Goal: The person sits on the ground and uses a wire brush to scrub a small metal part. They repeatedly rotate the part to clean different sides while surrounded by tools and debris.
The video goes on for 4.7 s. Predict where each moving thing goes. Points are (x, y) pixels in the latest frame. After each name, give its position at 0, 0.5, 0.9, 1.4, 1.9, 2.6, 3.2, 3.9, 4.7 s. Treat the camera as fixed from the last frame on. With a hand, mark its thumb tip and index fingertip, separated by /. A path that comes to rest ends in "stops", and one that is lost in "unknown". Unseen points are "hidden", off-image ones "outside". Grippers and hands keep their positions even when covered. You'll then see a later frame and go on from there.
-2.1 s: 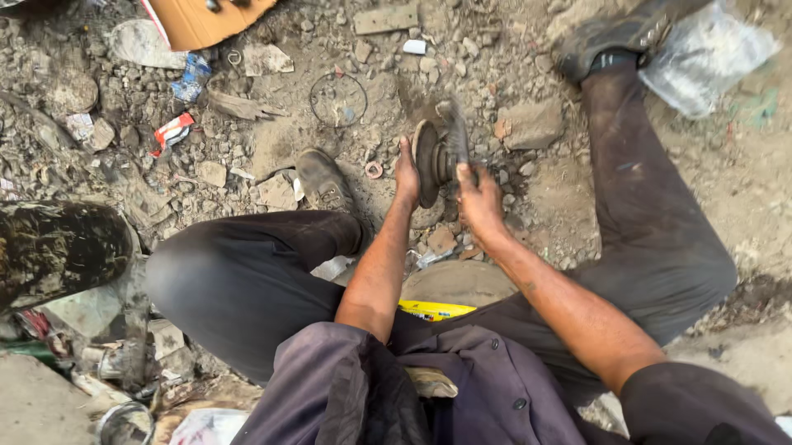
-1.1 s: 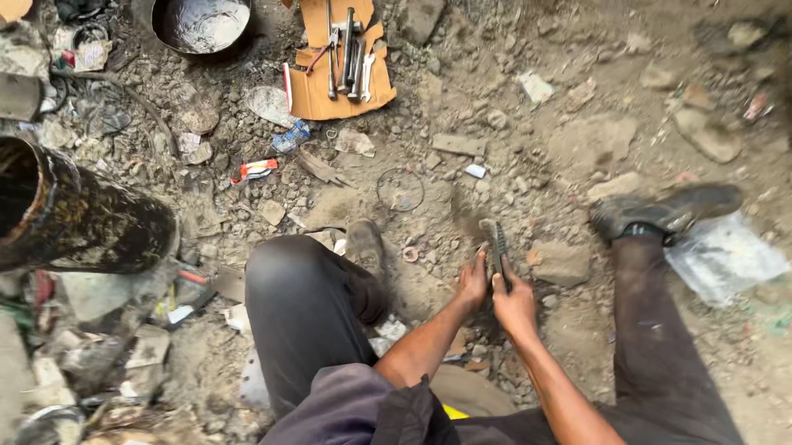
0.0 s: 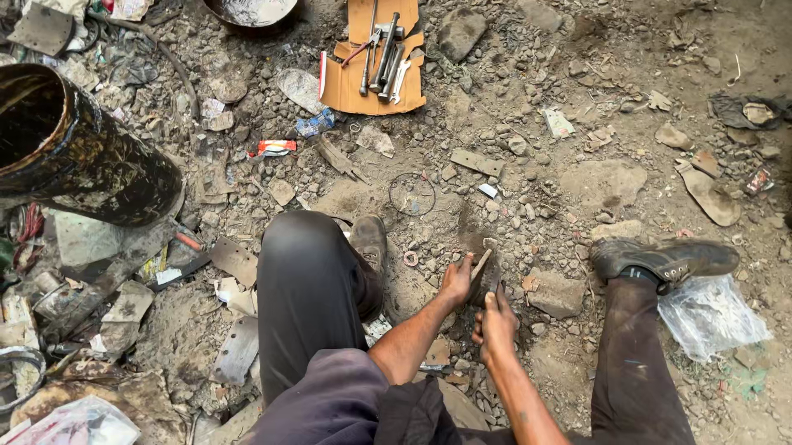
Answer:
wire brush: (500, 297) (493, 279) (572, 226) (558, 208) (555, 210) (563, 222) (548, 242) (559, 299) (551, 298)
round flanged metal part: (480, 277) (472, 280) (486, 298) (484, 292) (483, 294) (486, 296) stops
left hand: (467, 256)/(465, 264) (465, 253)/(466, 266) (480, 267)/(467, 277) (494, 266)/(470, 267) (489, 268)/(470, 276) (490, 271)/(471, 275) (496, 272)/(479, 270) (497, 270)/(473, 278) (495, 268)/(479, 274)
right hand: (491, 301)/(499, 292) (488, 283)/(493, 275) (567, 231)/(567, 237) (564, 201)/(555, 205) (561, 210)/(554, 214) (565, 216)/(561, 222) (547, 252)/(550, 244) (556, 308)/(552, 310) (549, 307)/(543, 304)

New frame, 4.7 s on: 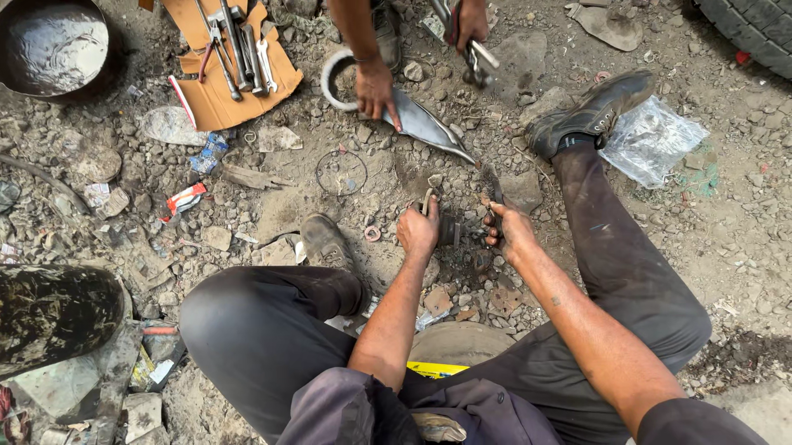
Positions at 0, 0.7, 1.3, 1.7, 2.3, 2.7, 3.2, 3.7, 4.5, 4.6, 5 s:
wire brush: (494, 198) (486, 199) (472, 177) (483, 190) (453, 220) (447, 200) (441, 206) (456, 199) (482, 208) (486, 214) (472, 226)
round flanged metal part: (444, 226) (441, 232) (438, 214) (451, 219) (442, 229) (432, 214) (440, 214) (448, 222) (465, 207) (466, 212) (453, 229)
left hand: (434, 200)/(425, 212) (430, 195)/(409, 212) (426, 184)/(426, 207) (429, 183)/(428, 207) (420, 192)/(434, 205) (397, 193)/(421, 198) (402, 188)/(417, 203) (413, 198)/(427, 215) (432, 183)/(431, 206) (434, 185)/(442, 210) (424, 205)/(426, 227)
right hand: (495, 207)/(491, 207) (488, 201)/(484, 208) (477, 197)/(475, 182) (488, 206)/(487, 203) (453, 236)/(457, 222) (455, 227)/(459, 218) (449, 226)/(449, 214) (457, 218)/(459, 208) (485, 238)/(492, 215) (480, 237)/(487, 218) (469, 246)/(472, 254)

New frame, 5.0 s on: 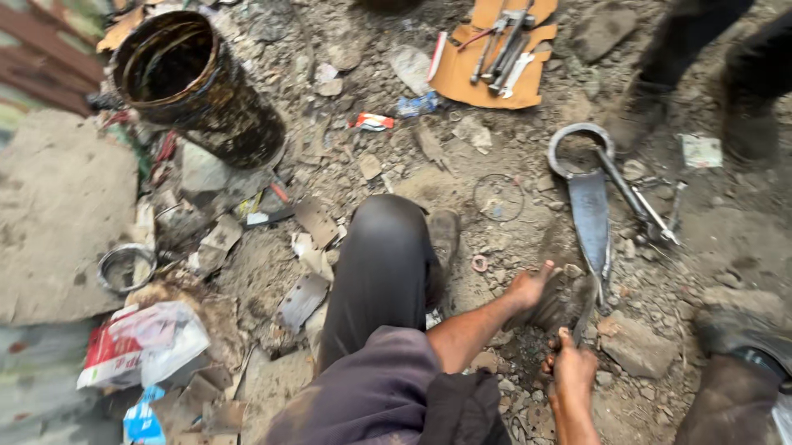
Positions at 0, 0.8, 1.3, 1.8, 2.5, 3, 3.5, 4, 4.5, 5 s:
wire brush: (580, 315) (594, 316) (537, 288) (601, 292) (602, 286) (615, 285) (581, 277) (602, 292) (610, 297) (677, 312)
round flanged metal part: (553, 303) (547, 294) (535, 296) (543, 291) (549, 288) (536, 284) (528, 279) (539, 287) (529, 291) (529, 310)
left hand: (551, 262)/(529, 280) (550, 249)/(535, 270) (557, 265)/(544, 252) (548, 251)/(522, 263) (551, 249)/(541, 274) (544, 242)/(518, 252) (534, 237)/(530, 265) (549, 239)/(527, 258) (561, 245)/(552, 256) (566, 256)/(550, 271)
right hand: (562, 327)/(556, 335) (571, 326)/(566, 324) (558, 319)/(558, 302) (591, 321)/(601, 315) (572, 315)/(568, 316) (577, 309)/(572, 315) (553, 300)/(543, 311) (568, 311)/(560, 307) (575, 322)/(572, 319) (645, 319)/(638, 323)

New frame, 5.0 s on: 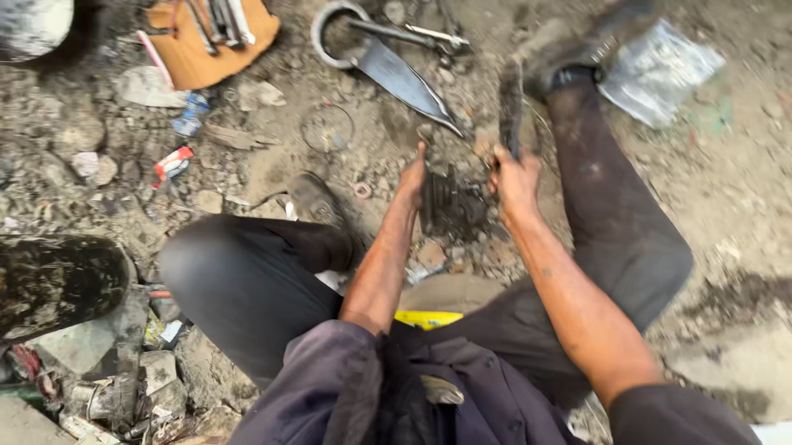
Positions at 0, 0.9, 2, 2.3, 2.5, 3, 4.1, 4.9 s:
wire brush: (510, 114) (460, 164) (450, 147) (458, 152) (447, 194) (468, 180) (469, 109) (477, 163)
round flanged metal part: (441, 201) (438, 179) (450, 170) (453, 174) (454, 183) (465, 177) (467, 174) (484, 167)
left hand: (422, 139)/(426, 158) (412, 149)/(435, 152) (416, 158)/(437, 163) (412, 157)/(429, 160) (413, 159)/(444, 164) (430, 151)/(444, 160) (440, 152)/(461, 162) (447, 141)/(467, 157)
right hand: (498, 140)/(497, 148) (471, 190)/(475, 173) (448, 162)/(449, 150) (474, 176)/(479, 164) (452, 222)/(457, 202) (473, 204)/(477, 188) (471, 147)/(483, 125) (490, 190)/(499, 167)

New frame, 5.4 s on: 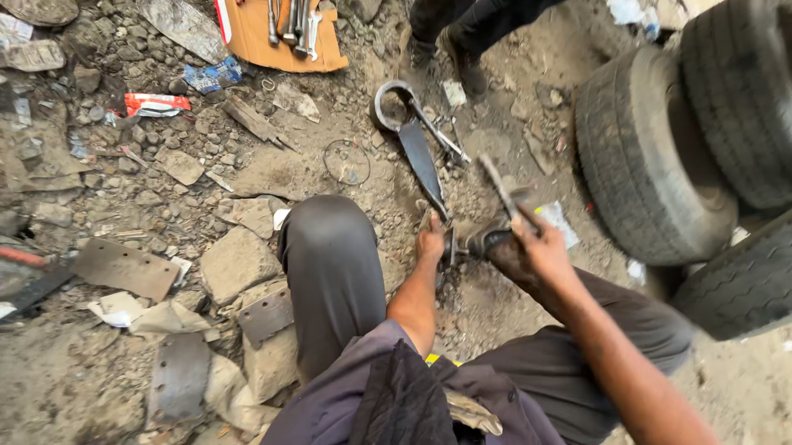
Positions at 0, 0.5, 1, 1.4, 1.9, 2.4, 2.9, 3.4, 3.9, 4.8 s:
wire brush: (502, 195) (487, 200) (470, 207) (466, 236) (463, 239) (466, 241) (446, 255) (435, 211) (430, 240) (451, 209)
round flanged metal part: (450, 246) (436, 247) (437, 255) (442, 259) (426, 256) (406, 251) (400, 253) (404, 255) (416, 255) (415, 255)
left hand: (432, 213)/(432, 236) (421, 212)/(423, 236) (420, 226)/(416, 235) (432, 228)/(420, 229) (424, 221)/(409, 229) (396, 222)/(390, 227) (388, 227)/(390, 231) (390, 230)/(392, 231) (413, 229)/(406, 228) (399, 224)/(397, 227)
right hand: (509, 223)/(512, 204) (501, 212)/(490, 223) (485, 220)/(475, 231) (472, 249)/(465, 260) (467, 254)/(462, 253) (465, 262)/(465, 257) (450, 281)/(451, 266) (440, 220)/(437, 215) (439, 241)/(436, 240) (450, 229)/(454, 218)

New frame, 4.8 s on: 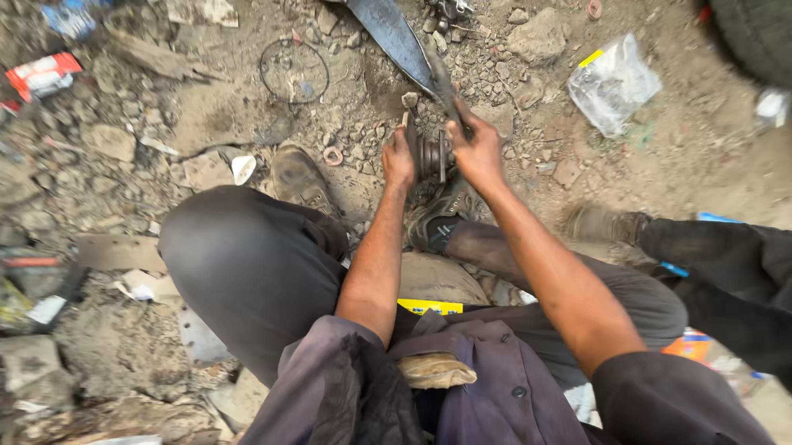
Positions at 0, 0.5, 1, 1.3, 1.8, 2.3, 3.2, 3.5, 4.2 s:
wire brush: (449, 96) (450, 160) (468, 121) (474, 94) (438, 79) (459, 131) (461, 139) (460, 141) (444, 143)
round flanged metal part: (426, 156) (442, 166) (464, 151) (461, 142) (459, 153) (442, 162) (435, 165) (435, 160) (432, 157)
left hand: (396, 126)/(399, 125) (423, 123)/(426, 131) (435, 119)/(437, 132) (431, 110)/(435, 128) (434, 121)/(434, 139) (415, 129)/(410, 132) (406, 136)/(405, 138) (409, 127)/(400, 146) (412, 131)/(404, 133)
right hand: (450, 127)/(456, 107) (452, 184)/(460, 163) (468, 149)/(480, 115) (490, 137)/(503, 100) (457, 124)/(464, 80) (464, 142)/(461, 127) (466, 163)/(467, 144) (463, 168)/(465, 150) (451, 172)/(456, 148)

